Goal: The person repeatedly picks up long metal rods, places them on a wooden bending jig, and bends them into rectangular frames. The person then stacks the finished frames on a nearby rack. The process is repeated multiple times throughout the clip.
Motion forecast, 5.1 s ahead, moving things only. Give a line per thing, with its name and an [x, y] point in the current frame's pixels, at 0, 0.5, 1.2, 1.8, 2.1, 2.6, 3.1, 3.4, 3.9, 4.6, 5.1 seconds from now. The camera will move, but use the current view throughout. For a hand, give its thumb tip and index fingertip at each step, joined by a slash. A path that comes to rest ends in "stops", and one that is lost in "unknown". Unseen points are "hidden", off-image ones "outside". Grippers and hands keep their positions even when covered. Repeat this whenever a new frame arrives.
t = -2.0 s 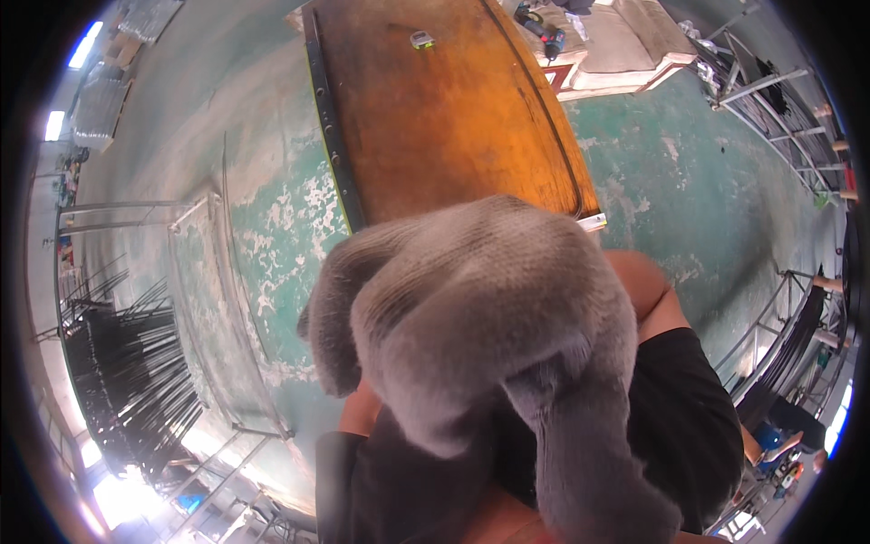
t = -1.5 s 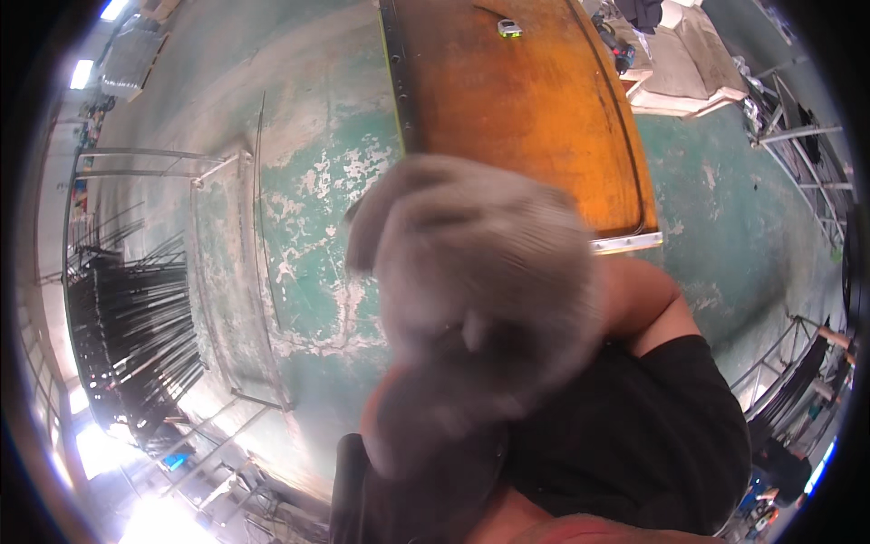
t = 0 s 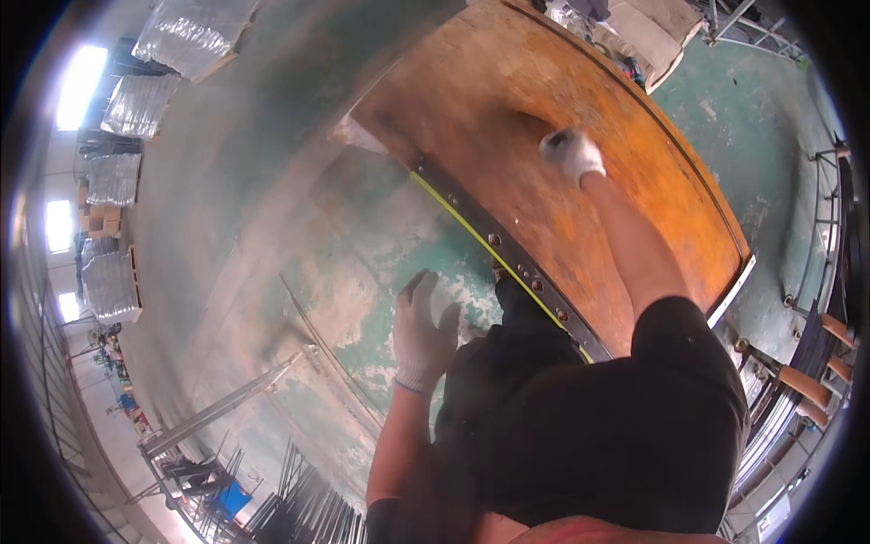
green and silver tape measure: [555, 140] [425, 233] [349, 204] [354, 172] [323, 208] [328, 196] [323, 186] [325, 180] [329, 187] [330, 175] [361, 149]
left hand: [453, 309]/[436, 275] [444, 239]/[445, 205] [381, 225]/[384, 197] [381, 193]/[380, 182] [341, 212]/[341, 223] [344, 199]/[344, 213] [339, 190]/[339, 202] [339, 185]/[339, 198] [344, 187]/[342, 204] [349, 178]/[350, 194] [384, 146]/[379, 159]
right hand: [546, 150]/[553, 150] [434, 232]/[436, 226] [369, 216]/[376, 213] [374, 178]/[386, 185] [530, 25]/[529, 31] [534, 43]/[560, 26] [530, 48]/[559, 31] [530, 48]/[560, 32] [541, 51]/[570, 34] [542, 52]/[570, 34] [534, 50]/[564, 32]

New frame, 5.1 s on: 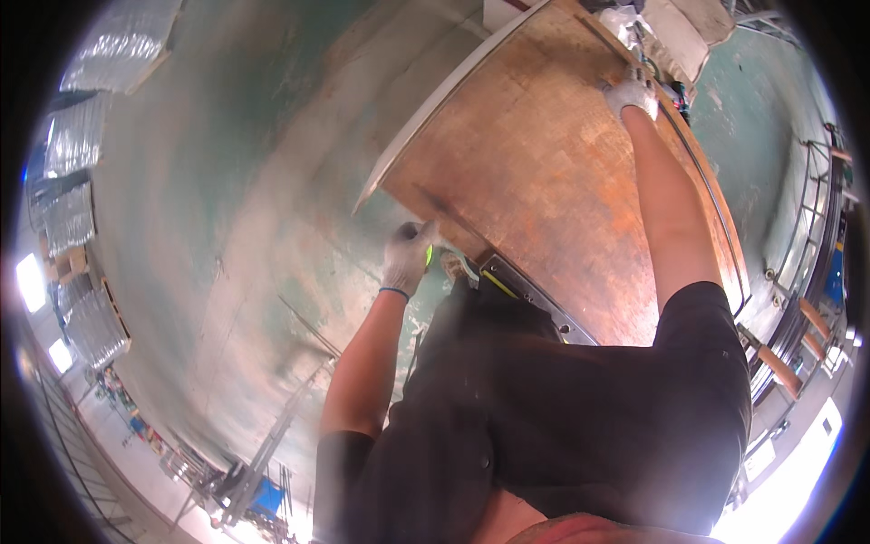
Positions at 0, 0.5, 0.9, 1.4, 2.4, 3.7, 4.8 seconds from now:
green and silver tape measure: [420, 245] [479, 194] [541, 249] [569, 255] [614, 265] stops
U-shaped black metal rod: [731, 258] [731, 258] [731, 258] [731, 258] [689, 344] [479, 217] [430, 124]
left hand: [437, 222]/[431, 238] [497, 207]/[481, 189] [548, 259]/[544, 224] [574, 284]/[590, 267] [591, 371]/[586, 355] [333, 286]/[329, 273] [319, 192]/[316, 190]
right hand: [600, 79]/[635, 60] [590, 216]/[619, 189] [591, 322]/[610, 311] [566, 332]/[594, 319] [625, 368]/[622, 367] [587, 60]/[580, 79] outside

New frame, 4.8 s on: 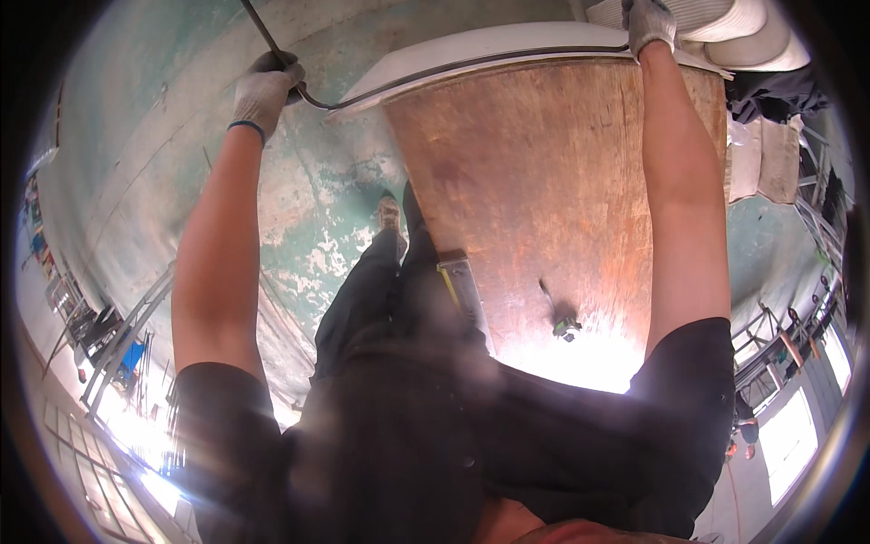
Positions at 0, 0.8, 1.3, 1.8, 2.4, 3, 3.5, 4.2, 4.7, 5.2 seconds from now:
U-shaped black metal rod: [476, 60] [469, 59] [473, 144] [487, 356] [479, 435] [479, 443] [531, 425] [552, 410] [540, 401] [542, 396]
left hand: [300, 66]/[298, 61] [294, 70]/[293, 66] [250, 138]/[245, 128] [429, 396]/[426, 381] [537, 484]/[536, 479] [566, 481]/[567, 478] [591, 465]/[591, 463] [603, 467]/[607, 463] [581, 455]/[584, 450] [582, 444]/[584, 439]
right hand: outside outside [736, 165]/[714, 155] [556, 481]/[549, 472] [490, 520]/[493, 514] [486, 527]/[487, 523] [505, 491]/[504, 488] [530, 472]/[529, 469] [526, 462]/[525, 458] [526, 461]/[523, 457]

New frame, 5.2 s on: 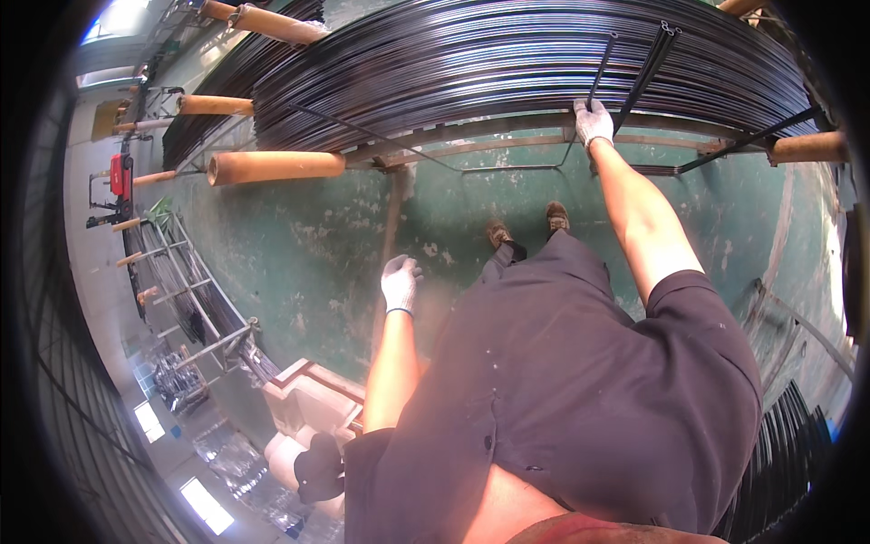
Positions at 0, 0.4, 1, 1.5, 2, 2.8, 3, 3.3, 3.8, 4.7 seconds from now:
U-shaped black metal rod: hidden hidden [648, 170] [679, 168] [651, 194] [400, 454] [366, 493] [328, 528] [402, 490] [427, 428]
left hand: [410, 260]/[407, 254] [431, 247]/[426, 241] [448, 248]/[445, 243] [467, 248]/[464, 244] [519, 228]/[509, 210] [343, 494]/[344, 492] outside/[358, 535] outside outside [466, 471]/[473, 473]
right hand: [576, 99]/[579, 104] [602, 118]/[611, 113] [627, 86]/[639, 94] [632, 129]/[637, 129] [686, 177]/[689, 173] [393, 278]/[391, 236] [380, 288]/[377, 246] [357, 364]/[351, 335] [348, 407]/[347, 398] [362, 423]/[360, 415]

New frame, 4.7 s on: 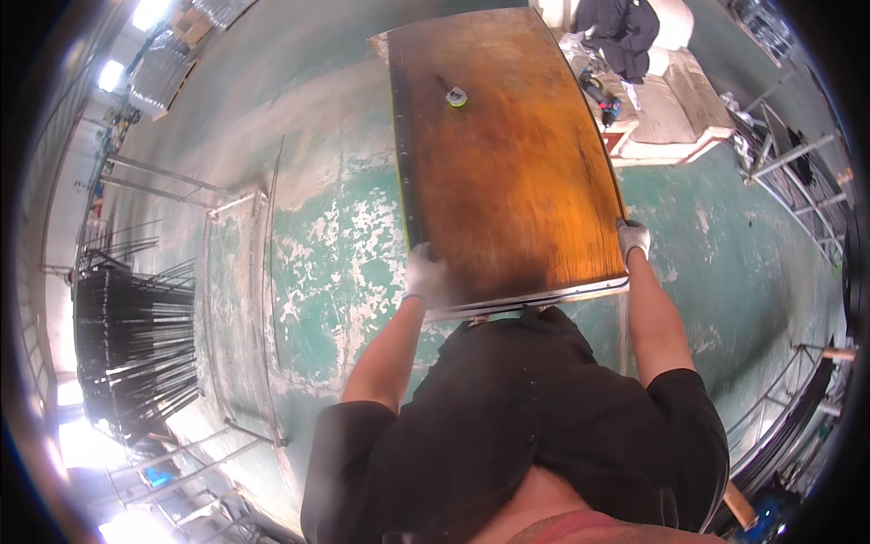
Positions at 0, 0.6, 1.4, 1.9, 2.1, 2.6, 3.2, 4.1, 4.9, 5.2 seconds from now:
left hand: [443, 256]/[431, 243] [483, 306]/[483, 300] [487, 311]/[485, 298] [487, 306]/[487, 298] [482, 307]/[480, 299] stops
right hand: [620, 219]/[625, 223] [583, 286]/[587, 285] [593, 278]/[600, 276] [625, 266]/[638, 254] stops

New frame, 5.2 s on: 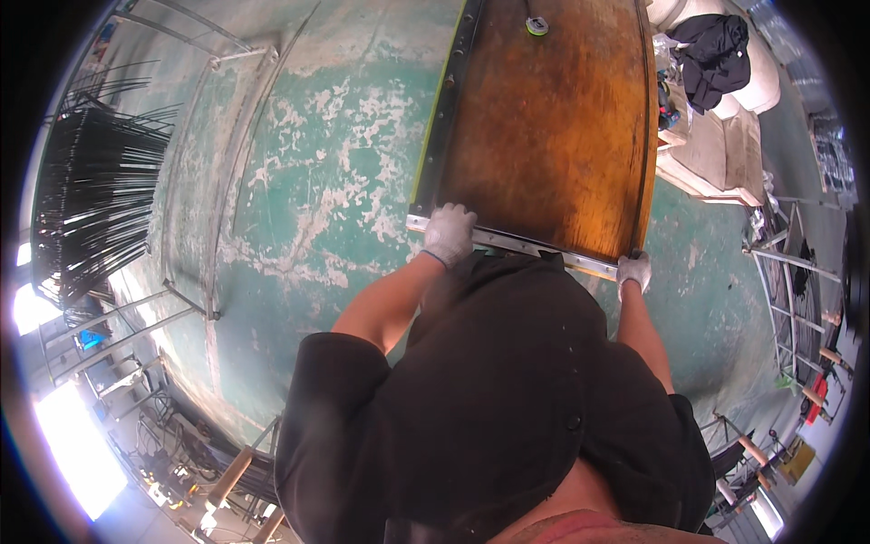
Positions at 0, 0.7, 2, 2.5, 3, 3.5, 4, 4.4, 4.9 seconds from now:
U-shaped black metal rod: [533, 242] [558, 238] [529, 242] stops
left hand: [469, 238]/[468, 226] [617, 122]/[617, 134] [440, 206]/[442, 189] [467, 236]/[469, 227] [463, 240]/[462, 224] [466, 242]/[463, 224] [465, 236]/[461, 224] [466, 237]/[463, 226] [467, 240]/[468, 228]
right hand: [625, 259]/[634, 252] [651, 232]/[668, 207] [633, 231]/[636, 231] [626, 254]/[635, 246] [625, 255]/[631, 249] stops

